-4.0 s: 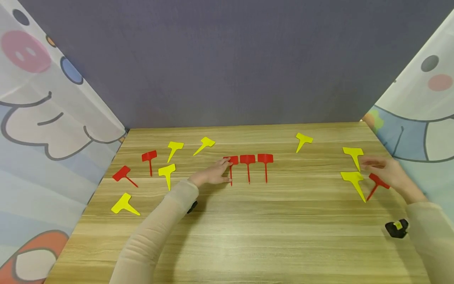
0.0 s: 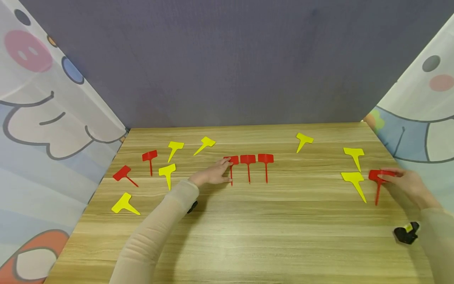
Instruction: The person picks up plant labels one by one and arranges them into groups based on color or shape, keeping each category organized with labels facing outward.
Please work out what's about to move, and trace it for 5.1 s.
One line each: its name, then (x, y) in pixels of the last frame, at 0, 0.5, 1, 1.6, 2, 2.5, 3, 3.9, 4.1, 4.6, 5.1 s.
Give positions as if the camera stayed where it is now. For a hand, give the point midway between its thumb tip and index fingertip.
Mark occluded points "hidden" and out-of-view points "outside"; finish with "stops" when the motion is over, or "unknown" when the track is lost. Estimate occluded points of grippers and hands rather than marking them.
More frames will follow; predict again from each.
red T-shaped plant label: hidden hidden (342, 165) (319, 159) (308, 158) (298, 157) (291, 157) (286, 158) stops

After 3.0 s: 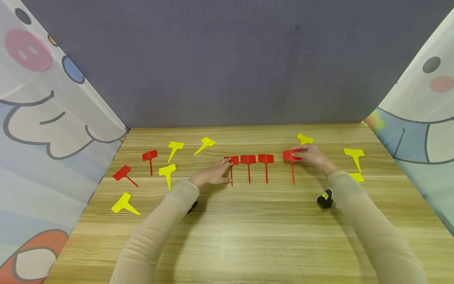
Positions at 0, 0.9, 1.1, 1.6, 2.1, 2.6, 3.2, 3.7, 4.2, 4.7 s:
right hand: (294, 153) (288, 154) (287, 155) (285, 156) (285, 157) (285, 157) (286, 156) (288, 163) (286, 169) (287, 172)

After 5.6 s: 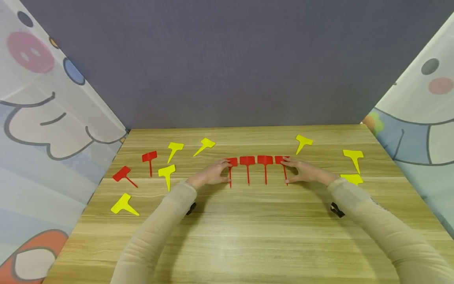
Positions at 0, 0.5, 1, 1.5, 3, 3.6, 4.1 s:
left hand: (231, 174) (215, 163) (194, 156) (172, 155) (144, 156) stops

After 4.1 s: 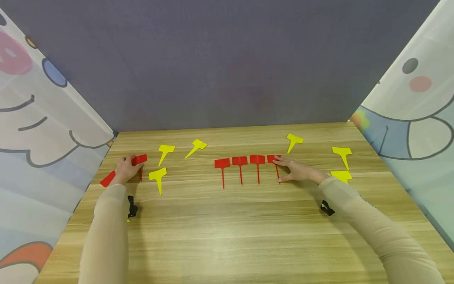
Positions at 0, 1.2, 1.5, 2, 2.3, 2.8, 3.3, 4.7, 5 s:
red T-shaped plant label: (140, 161) (139, 161) (139, 161) (138, 159) (141, 154) (150, 151) (166, 152) (202, 162) (203, 164)
left hand: (131, 161) (131, 161) (129, 161) (128, 156) (131, 151) (142, 147) (160, 148) (197, 159) (199, 161)

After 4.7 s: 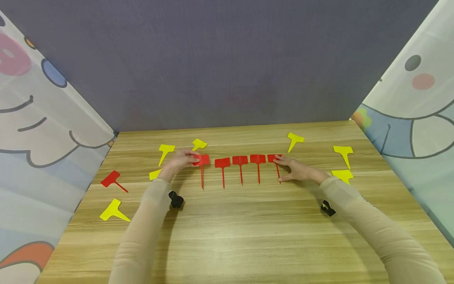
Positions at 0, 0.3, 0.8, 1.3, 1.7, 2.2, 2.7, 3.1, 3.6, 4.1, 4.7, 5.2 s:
left hand: (197, 159) (199, 160) (201, 161) (202, 163) (204, 164) (203, 164) (202, 159) (194, 156) (179, 159) (167, 162) (150, 168) (136, 168)

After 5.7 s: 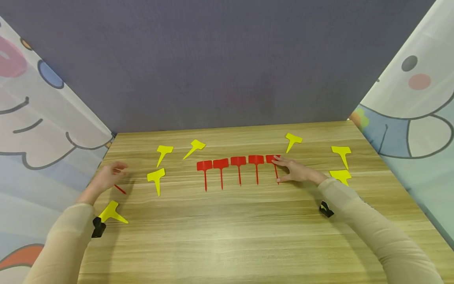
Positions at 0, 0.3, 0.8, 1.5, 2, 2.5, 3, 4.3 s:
left hand: (121, 171) (115, 173) (109, 176) (104, 179) (104, 181) (102, 182) (101, 183) (98, 178)

